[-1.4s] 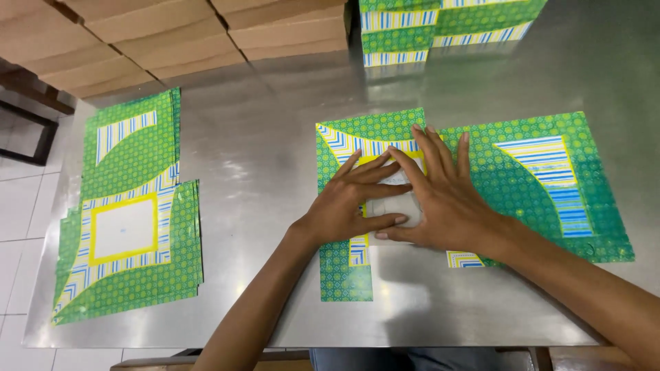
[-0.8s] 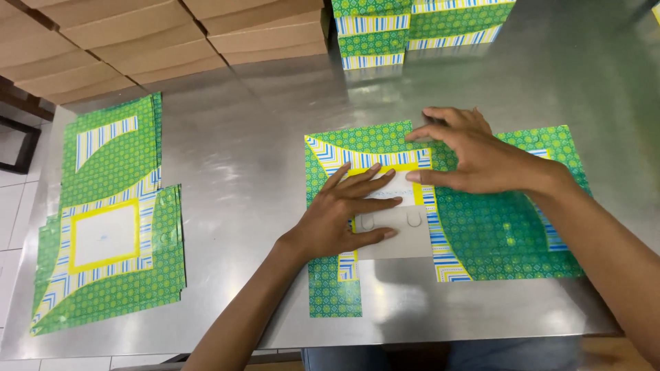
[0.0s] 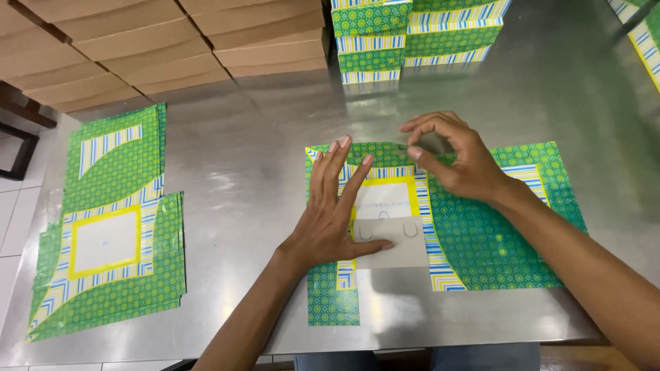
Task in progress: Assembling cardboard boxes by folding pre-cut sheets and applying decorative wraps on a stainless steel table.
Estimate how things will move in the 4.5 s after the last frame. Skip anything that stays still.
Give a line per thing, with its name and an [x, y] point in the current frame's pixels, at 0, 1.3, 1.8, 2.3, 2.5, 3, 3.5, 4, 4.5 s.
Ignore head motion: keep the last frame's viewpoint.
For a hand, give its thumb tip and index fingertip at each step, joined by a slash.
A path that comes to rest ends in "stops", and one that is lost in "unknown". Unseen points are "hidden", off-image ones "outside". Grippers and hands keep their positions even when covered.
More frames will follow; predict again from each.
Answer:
left hand: [394, 241]/[375, 156] [390, 246]/[391, 225] [396, 324]/[446, 295] outside/[525, 316] [414, 236]/[407, 217] [396, 235]/[389, 212] [395, 235]/[392, 212] [390, 225]/[390, 230] [365, 182]/[376, 165]
right hand: [410, 151]/[409, 146] [365, 185]/[383, 118] [373, 183]/[370, 132] [374, 177]/[373, 133] [372, 177]/[373, 134] [413, 180]/[406, 128] [371, 180]/[388, 131] [414, 140]/[413, 133] [395, 204]/[400, 238]

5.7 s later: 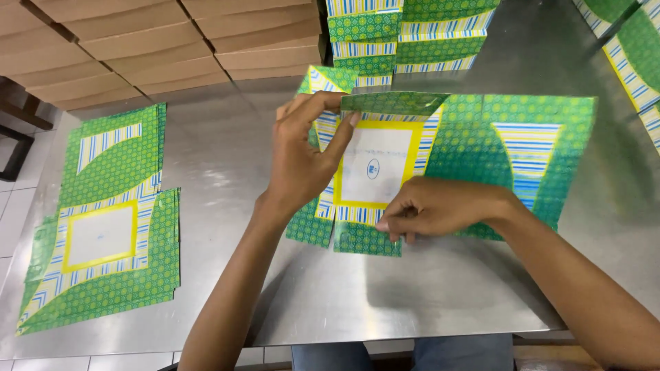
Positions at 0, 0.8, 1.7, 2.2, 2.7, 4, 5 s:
green patterned cardboard box blank: [435, 165] [434, 168] [409, 176] [419, 186] [427, 191] stops
left hand: [352, 120]/[353, 109] [339, 228]/[336, 244] [314, 159]/[283, 142] [316, 153]/[296, 136] [346, 174]/[353, 153] [386, 282]/[361, 215] [386, 198]/[359, 143]
right hand: [386, 229]/[388, 243] [384, 201]/[377, 169] [367, 189]/[355, 172] [358, 209]/[353, 176] [371, 180]/[367, 172] [372, 174]/[360, 146] [369, 175]/[360, 151]

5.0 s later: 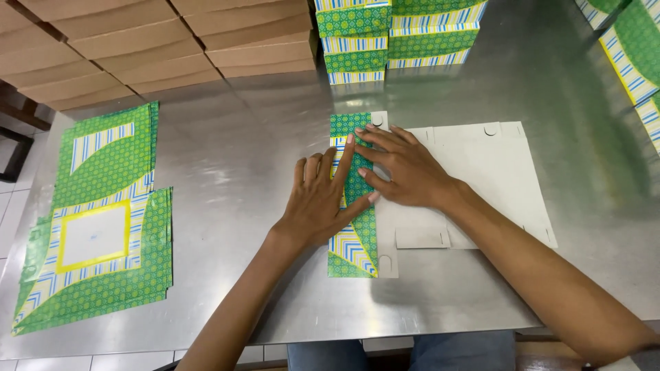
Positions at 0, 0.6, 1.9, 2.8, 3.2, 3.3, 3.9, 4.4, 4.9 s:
green patterned cardboard box blank: [421, 188] [422, 188] [423, 190] [444, 128] [427, 148] [424, 164] [425, 183] stops
left hand: [377, 196]/[349, 140] [374, 254]/[356, 197] [358, 178]/[342, 147] [324, 172]/[325, 170] [336, 174]/[330, 179] [338, 179]/[327, 182] [327, 186]/[346, 165] [360, 194]/[348, 148] [337, 161]/[323, 140]
right hand: [360, 173]/[351, 148] [361, 171]/[351, 146] [399, 137]/[380, 127] [393, 152]/[386, 153] [356, 291]/[355, 286] [364, 337]/[350, 333] [356, 200]/[345, 171] [395, 144]/[382, 118] [366, 178]/[355, 152]

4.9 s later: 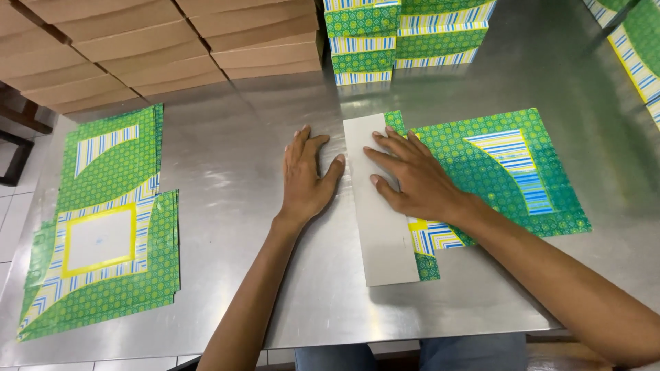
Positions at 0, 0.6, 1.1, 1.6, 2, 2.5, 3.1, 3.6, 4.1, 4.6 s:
green patterned cardboard box blank: [438, 185] [439, 188] [435, 188] [433, 186] [431, 185] [435, 187] [435, 187] [440, 185] [442, 185] [442, 147]
left hand: [346, 162]/[331, 141] [359, 184]/[330, 139] [370, 236]/[335, 173] [360, 201]/[328, 156] [346, 151]/[313, 113] [355, 194]/[324, 147] [363, 205]/[333, 158] [394, 178]/[349, 138] [331, 179]/[330, 158] [315, 137]/[313, 107]
right hand: [375, 179]/[364, 153] [372, 177]/[362, 148] [372, 179]/[362, 148] [372, 179]/[362, 148] [370, 180]/[361, 149] [370, 180]/[362, 149] [375, 172]/[365, 140] [413, 138]/[399, 113] [398, 151]/[382, 136] [384, 175]/[380, 176]

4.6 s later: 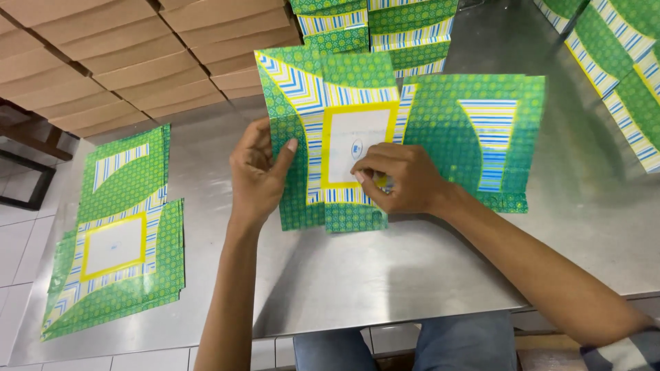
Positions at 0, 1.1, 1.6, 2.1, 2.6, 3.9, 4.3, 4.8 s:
green patterned cardboard box blank: [407, 144] [440, 139] [438, 162] [445, 174] [449, 175] [449, 178] [449, 179] [452, 183]
left hand: [296, 142]/[292, 115] [339, 192]/[342, 184] [338, 204]/[340, 198] [338, 203]/[335, 169] [349, 205]/[346, 164] [352, 208]/[345, 164] [352, 208]/[347, 165] [355, 214]/[336, 153]
right hand: [359, 172]/[356, 174] [366, 319]/[376, 311] [376, 159]/[364, 142] [374, 167]/[368, 158] [370, 202]/[362, 159] [369, 232]/[363, 150] [344, 233]/[348, 155] [361, 200]/[357, 156]

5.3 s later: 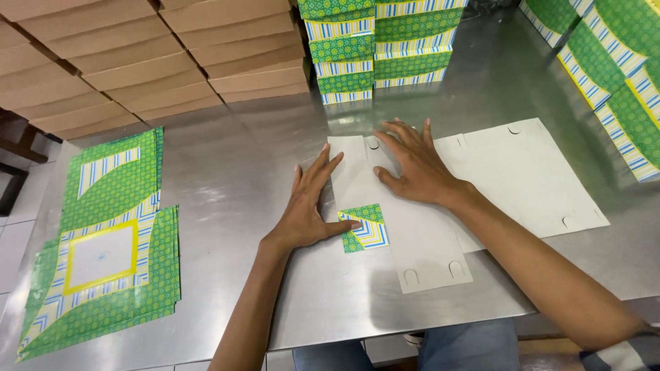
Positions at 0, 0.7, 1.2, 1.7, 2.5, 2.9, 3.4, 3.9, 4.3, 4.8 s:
green patterned cardboard box blank: [461, 194] [459, 191] [478, 203] [476, 205] [479, 204] [478, 205] [479, 202] [478, 201] [452, 196] [436, 198]
left hand: [361, 227]/[342, 153] [363, 228]/[361, 175] [381, 234]/[381, 208] [383, 233]/[380, 209] [386, 225]/[380, 210] [381, 225]/[379, 212] [376, 219]/[376, 208] [346, 205]/[362, 182] [320, 170]/[324, 166] [331, 175]/[325, 167]
right hand: [378, 172]/[372, 136] [386, 169]/[368, 166] [379, 180]/[380, 154] [350, 186]/[369, 137] [376, 185]/[385, 129] [343, 191]/[359, 145] [391, 184]/[398, 135] [402, 169]/[413, 174] [380, 223]/[374, 231] [356, 263]/[358, 248]

